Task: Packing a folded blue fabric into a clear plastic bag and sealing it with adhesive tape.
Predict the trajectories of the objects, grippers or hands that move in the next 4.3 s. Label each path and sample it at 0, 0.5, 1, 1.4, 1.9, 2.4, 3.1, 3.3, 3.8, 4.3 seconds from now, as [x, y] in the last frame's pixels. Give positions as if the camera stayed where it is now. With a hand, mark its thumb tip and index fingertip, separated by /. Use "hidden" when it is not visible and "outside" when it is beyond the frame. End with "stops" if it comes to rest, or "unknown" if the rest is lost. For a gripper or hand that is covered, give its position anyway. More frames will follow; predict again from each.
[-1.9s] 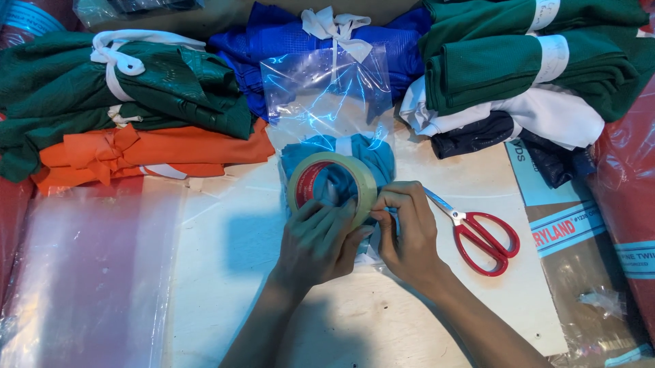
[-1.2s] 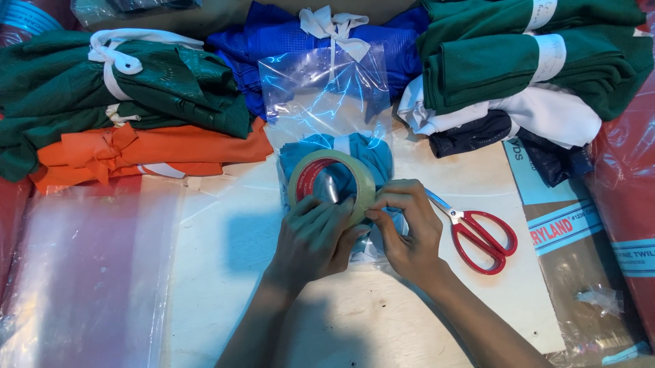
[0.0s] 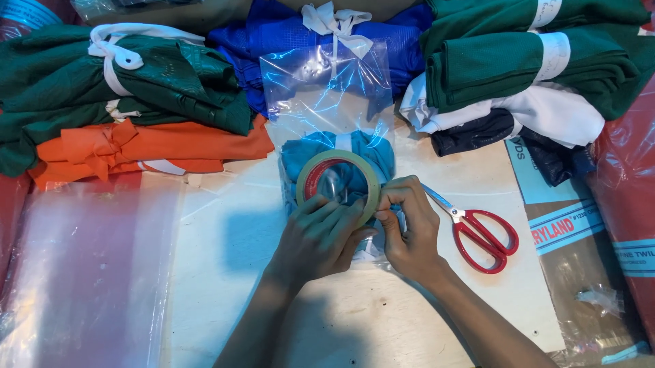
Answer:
left hand: [369, 225]/[366, 207] [365, 224]/[362, 206] [361, 225]/[363, 209] [363, 224]/[359, 209] [366, 226]/[364, 209] [359, 225]/[358, 204] [359, 227]/[358, 207] [358, 228]/[357, 206] [361, 228]/[360, 210] [352, 224]/[350, 205]
right hand: [377, 199]/[377, 211] [372, 206]/[374, 209] [381, 200]/[383, 203] [371, 206]/[377, 206] [376, 201]/[375, 213] [370, 207]/[375, 208] [365, 211]/[373, 208] [369, 208]/[373, 209] [374, 203]/[375, 212] [367, 209]/[371, 209]

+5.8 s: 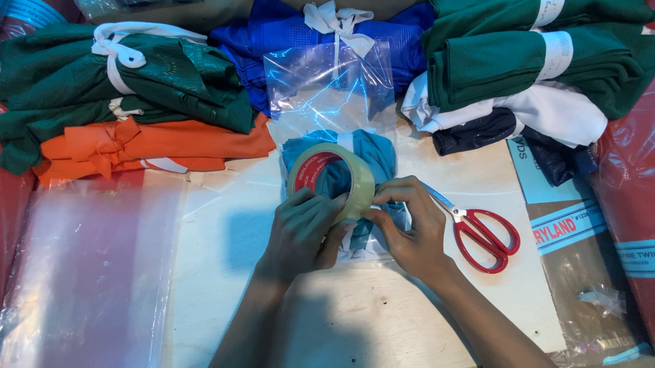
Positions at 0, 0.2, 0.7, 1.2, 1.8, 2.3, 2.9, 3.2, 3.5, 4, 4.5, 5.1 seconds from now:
roll of clear tape: [332, 182] [330, 181] [332, 184] [336, 186] [334, 187] [334, 187] [334, 187] [336, 188] [336, 190] [334, 190] [338, 191] [351, 215]
left hand: [353, 222]/[356, 200] [352, 221]/[353, 200] [359, 222]/[355, 200] [360, 224]/[359, 205] [358, 224]/[356, 207] [356, 227]/[359, 206] [355, 224]/[358, 207] [357, 228]/[362, 210] [354, 228]/[359, 211] [348, 228]/[353, 216] [339, 229]/[344, 222] [384, 239]/[364, 183]
right hand: [365, 207]/[375, 203] [363, 207]/[374, 201] [372, 201]/[372, 204] [380, 198]/[379, 206] [369, 203]/[372, 206] [375, 201]/[377, 209] [368, 209]/[371, 210] [375, 204]/[376, 214] [381, 202]/[383, 211] [382, 201]/[380, 199] [392, 196]/[389, 206] [390, 182]/[391, 183]

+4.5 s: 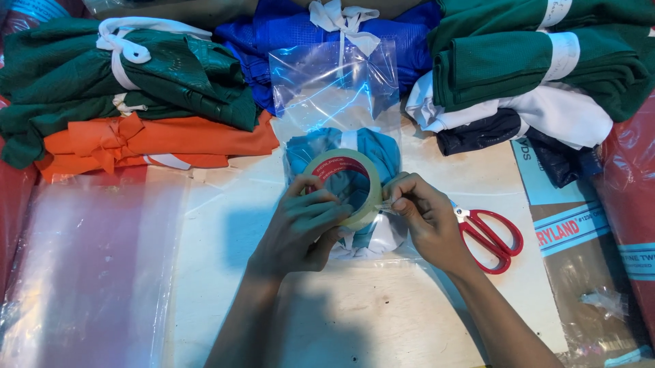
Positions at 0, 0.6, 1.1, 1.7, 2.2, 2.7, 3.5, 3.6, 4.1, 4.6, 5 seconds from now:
roll of clear tape: [342, 189] [354, 213] [374, 244] [368, 242] [369, 244] [367, 248] [364, 255] [363, 253] [363, 246] stops
red-handled scissors: [478, 229] [478, 229] [478, 229] [478, 229] [475, 227] [495, 227] [458, 220] [452, 218] [446, 213] [444, 216] [469, 204]
left hand: [343, 228]/[348, 220] [388, 238]/[369, 181] [400, 249]/[399, 197] [386, 250]/[391, 185] [387, 256]/[390, 185] [386, 261]/[386, 187] [386, 274]/[391, 192] [385, 270]/[393, 189] [384, 263]/[391, 189] [383, 268]/[392, 189] [376, 261]/[379, 168]
right hand: [396, 195]/[393, 205] [395, 181]/[397, 182] [369, 181]/[374, 184] [442, 205]/[445, 190] [474, 251]/[487, 219] [501, 250]/[490, 217] [455, 273]/[420, 208] [451, 263]/[415, 207] [440, 249]/[415, 214] [442, 236]/[418, 214] [453, 230]/[442, 203]

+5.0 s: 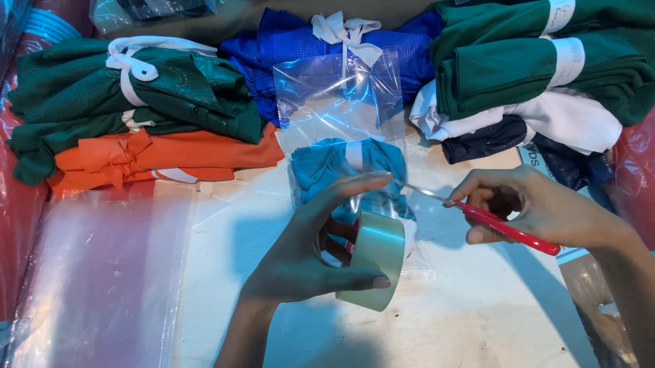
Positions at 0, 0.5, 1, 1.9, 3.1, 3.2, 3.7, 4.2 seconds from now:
roll of clear tape: [372, 262] [381, 266] [406, 256] [505, 179] stops
red-handled scissors: [478, 214] [471, 238] [471, 244] [473, 268] stops
clear plastic bag with teal-blue fabric: [347, 174] [347, 174] [347, 174] [347, 174] [352, 185] [352, 183] [352, 218] [351, 238]
short strip of clear tape: [390, 190] [386, 183] [382, 192] [377, 203] [484, 48] [487, 48] [441, 91] [437, 116]
left hand: [386, 274]/[386, 179] [378, 272]/[372, 174] [395, 266]/[380, 174] [368, 230]/[394, 222] [305, 133]/[303, 122] [299, 124]/[300, 114] [303, 176]/[308, 155] [281, 186]/[297, 185]
right hand: [463, 239]/[450, 211] [470, 254]/[476, 222] [433, 239]/[433, 211] [412, 205]/[393, 228] [407, 115]/[483, 56] [414, 110]/[489, 57] [407, 155]/[459, 88] [430, 153]/[450, 116]

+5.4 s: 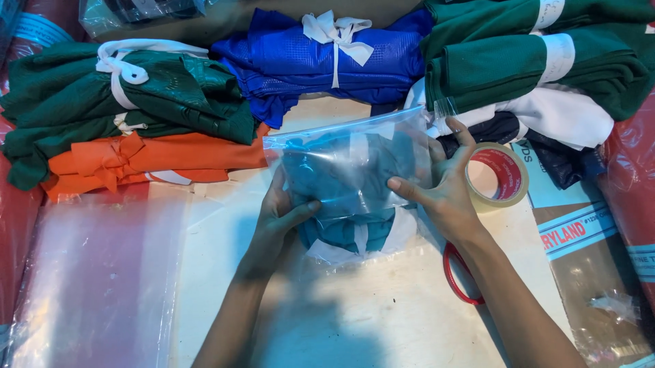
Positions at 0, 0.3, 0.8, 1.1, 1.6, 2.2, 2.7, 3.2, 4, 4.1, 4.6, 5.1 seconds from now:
clear plastic bag with teal-blue fabric: [351, 192] [350, 192] [344, 181] [344, 182] [360, 209] [354, 207] stops
short strip of clear tape: [444, 110] [439, 114] [433, 124] [430, 125] [467, 111] [451, 152] [363, 219] [355, 218] [360, 220] [360, 220] [358, 220] [364, 223]
left hand: [320, 202]/[302, 151] [331, 204]/[319, 163] [324, 189]/[294, 150] [325, 198]/[277, 154] [339, 231]/[318, 164] [329, 223]/[314, 165] [339, 211]/[266, 144] [333, 212]/[338, 203] [347, 216]/[337, 204] [348, 215]/[338, 205] [342, 212]/[333, 204] [333, 209]/[336, 191]
right hand: [393, 184]/[453, 119] [390, 190]/[449, 122] [380, 193]/[445, 133] [381, 192]/[443, 128] [421, 162]/[475, 117] [451, 176]/[473, 153] [380, 211]/[373, 220] [378, 213]/[373, 222] [378, 212]/[371, 226] [377, 210]/[371, 226] [378, 209]/[374, 223] [391, 211]/[383, 223]

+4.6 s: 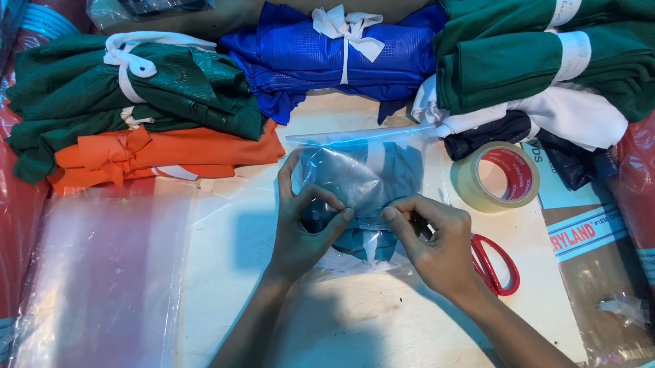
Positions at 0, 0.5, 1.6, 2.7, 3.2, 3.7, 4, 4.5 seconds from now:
clear plastic bag with teal-blue fabric: [361, 201] [361, 201] [363, 202] [361, 201] [360, 200] [342, 179] [338, 176] [344, 181]
left hand: [352, 209]/[344, 200] [344, 205]/[347, 187] [350, 214]/[336, 196] [357, 214]/[334, 191] [358, 212]/[334, 189] [346, 218]/[314, 191] [338, 209]/[305, 181] [341, 208]/[309, 178]
right hand: [390, 206]/[385, 220] [403, 208]/[395, 221] [387, 213]/[386, 216] [396, 205]/[403, 194] [382, 225]/[402, 177] [417, 178]/[437, 133] [381, 213]/[398, 160] [385, 202]/[388, 173]

